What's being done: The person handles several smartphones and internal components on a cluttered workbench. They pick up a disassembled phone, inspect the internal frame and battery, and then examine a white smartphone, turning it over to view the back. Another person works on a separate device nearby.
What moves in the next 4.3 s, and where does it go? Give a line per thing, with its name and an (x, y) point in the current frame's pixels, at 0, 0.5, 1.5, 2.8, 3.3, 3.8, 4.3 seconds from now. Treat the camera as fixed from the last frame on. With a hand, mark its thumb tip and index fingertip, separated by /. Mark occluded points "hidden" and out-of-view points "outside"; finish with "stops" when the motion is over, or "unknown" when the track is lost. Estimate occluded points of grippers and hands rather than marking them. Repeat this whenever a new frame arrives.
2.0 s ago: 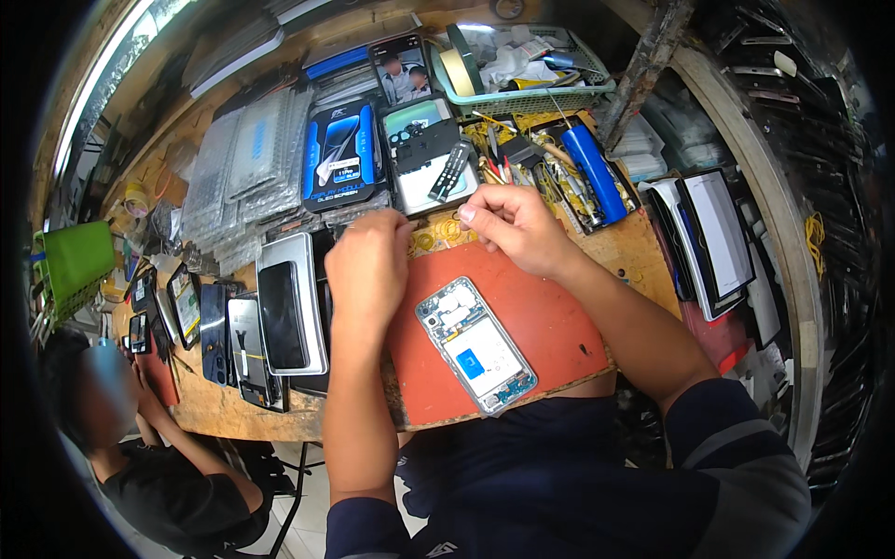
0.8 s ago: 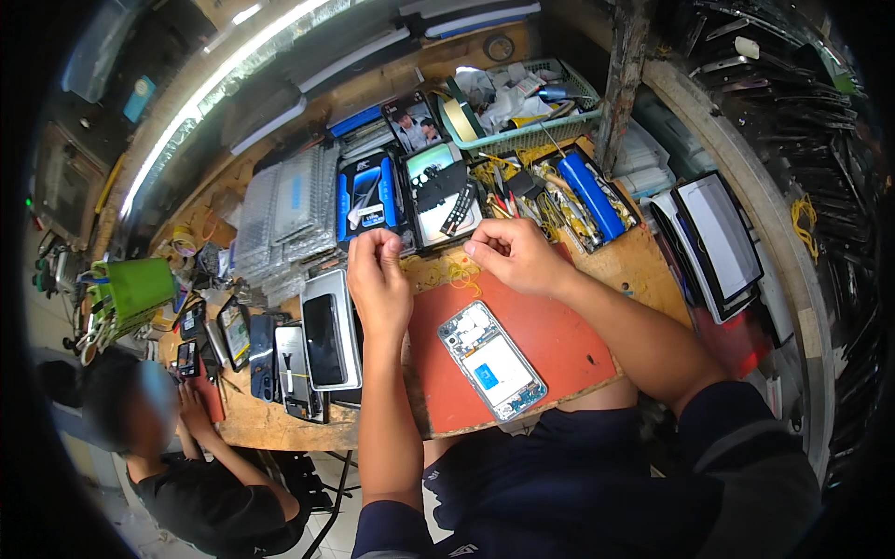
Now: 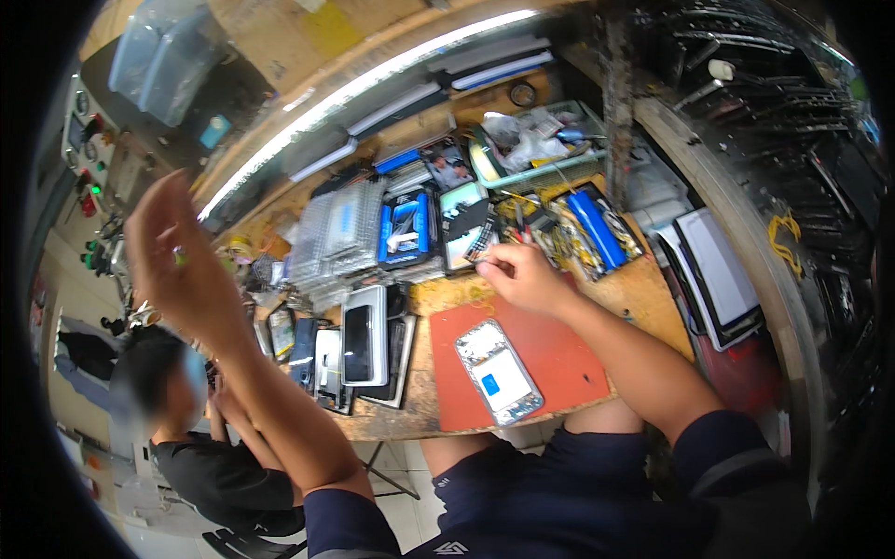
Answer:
left hand: (184, 196)/(175, 182) (345, 529)/(273, 513) (431, 436)/(419, 430) (497, 363)/(453, 335) (489, 367)/(460, 344) stops

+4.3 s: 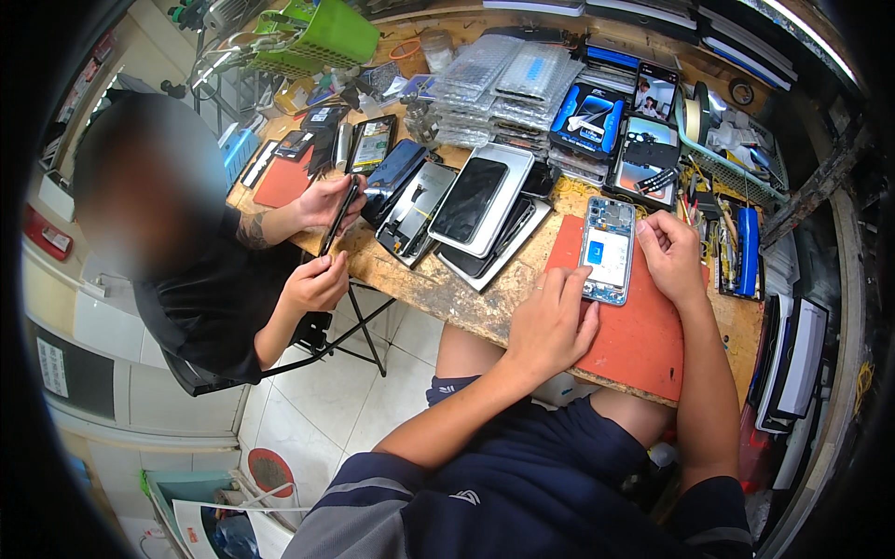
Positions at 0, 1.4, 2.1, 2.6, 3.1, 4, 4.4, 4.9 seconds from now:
black smartphone with loose screen: (340, 214) (351, 195) (606, 167) (677, 144) (671, 128) (670, 134) (672, 122) (691, 114)
left hand: (591, 305)/(585, 268) (366, 214)/(329, 168) (584, 130)/(562, 106) (595, 146)/(590, 130) (585, 143)/(603, 153) (537, 142)/(611, 150) (525, 138)/(608, 145) (517, 140)/(605, 142)
right hand: (641, 224)/(644, 235) (634, 226)/(641, 237) (631, 227)/(621, 230) (640, 224)/(620, 210) (666, 219)/(618, 216) (599, 271)/(626, 206) (624, 252)/(636, 203) (674, 231)/(650, 206)

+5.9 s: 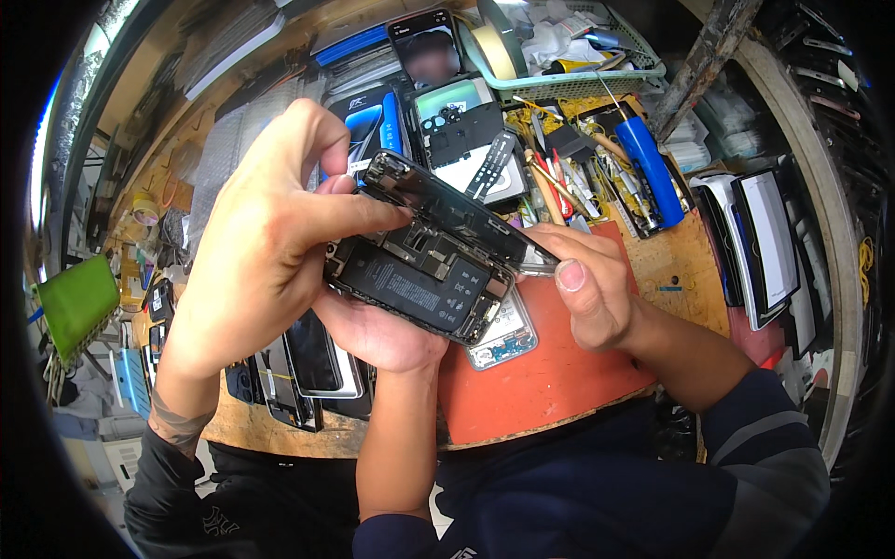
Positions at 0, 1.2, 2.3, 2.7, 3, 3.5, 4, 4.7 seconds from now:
left hand: (334, 229)/(395, 207) (293, 275)/(380, 193) (299, 283)/(366, 202) (403, 230)/(382, 208) (403, 247)/(378, 206) (396, 266)/(373, 201) (401, 258)/(373, 198) (401, 263)/(374, 207)
right hand: (563, 266)/(508, 229) (564, 266)/(513, 237) (560, 271)/(515, 233) (567, 282)/(523, 232) (565, 310)/(519, 245) (561, 320)/(524, 254) (559, 312)/(523, 251) (564, 321)/(527, 258)

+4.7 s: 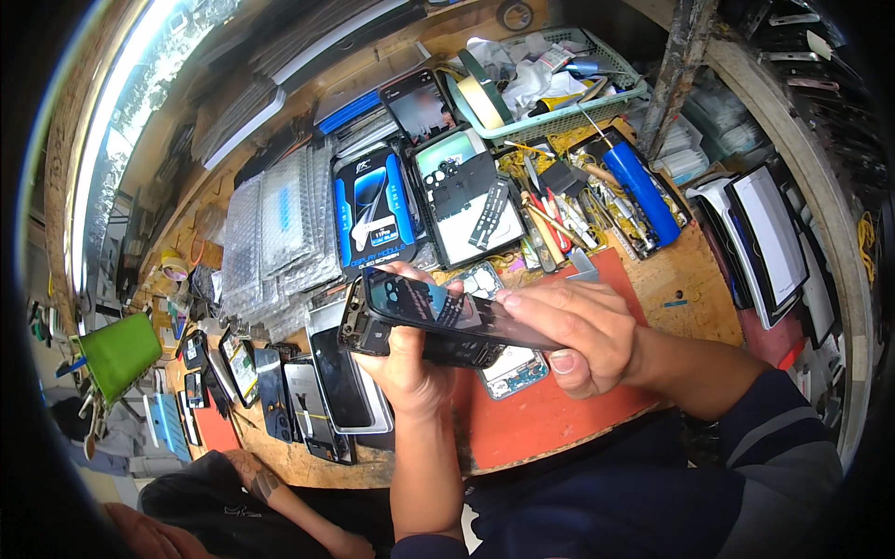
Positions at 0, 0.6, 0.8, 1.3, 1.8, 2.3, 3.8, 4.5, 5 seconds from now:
left hand: (411, 314)/(385, 267) (405, 333)/(379, 271) (404, 331)/(379, 270) (414, 313)/(396, 250) (427, 338)/(373, 236) (435, 346)/(374, 233) unknown
right hand: (556, 352)/(520, 299) (559, 360)/(520, 304) (553, 360)/(522, 305) (548, 301)/(521, 280) (557, 267)/(537, 300) (558, 260)/(538, 301) (550, 306)/(520, 288) (553, 315)/(518, 300) (555, 314)/(517, 294)

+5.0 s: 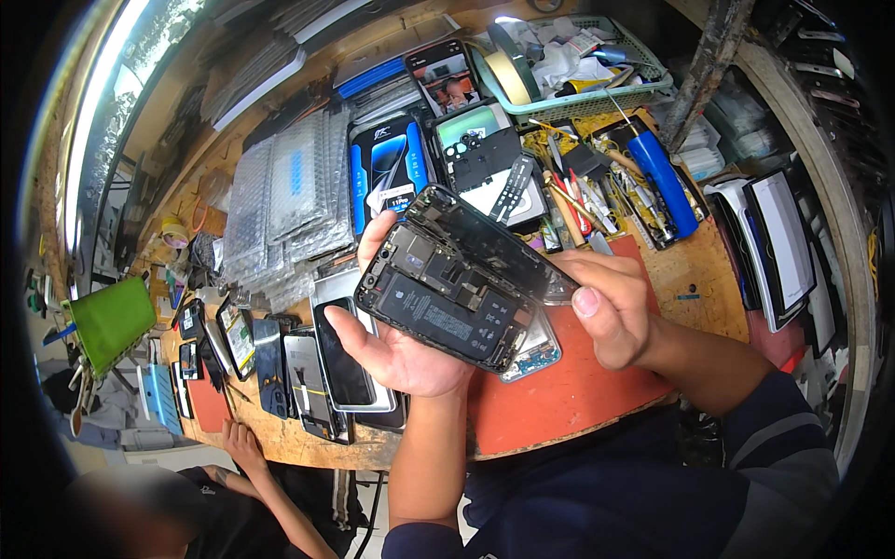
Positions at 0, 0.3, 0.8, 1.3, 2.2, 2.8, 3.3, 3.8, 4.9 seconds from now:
left hand: (312, 314)/(383, 212) (312, 311)/(383, 209) (318, 303)/(389, 206) (316, 305)/(389, 206) (324, 300)/(389, 208) (335, 289)/(393, 204) (427, 292)/(378, 216) stops
right hand: (580, 295)/(540, 272) (577, 311)/(539, 271) (574, 318)/(538, 271) (577, 317)/(538, 269) (583, 290)/(541, 268) (577, 322)/(542, 272) (566, 358)/(545, 284) (569, 362)/(547, 287) (558, 345)/(535, 271)

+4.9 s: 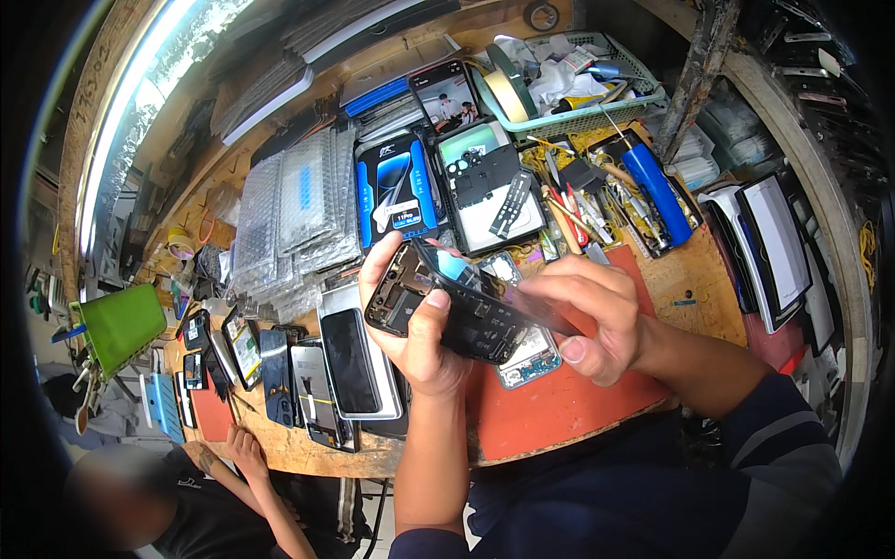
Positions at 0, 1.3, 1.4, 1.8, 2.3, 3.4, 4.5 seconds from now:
black smartphone with loose screen: (452, 303) (512, 433) stops
left hand: (437, 298)/(385, 232) (453, 461)/(442, 441) (471, 456)/(468, 440) (488, 445)/(478, 420) (475, 450)/(468, 433) (503, 468)/(505, 459) (495, 436)/(482, 420)
right hand: (557, 349)/(534, 280) (558, 412)/(530, 391) (561, 411)/(531, 391) (568, 418)/(532, 388) (563, 421)/(524, 388) (563, 422)/(519, 385) (565, 415)/(518, 383)

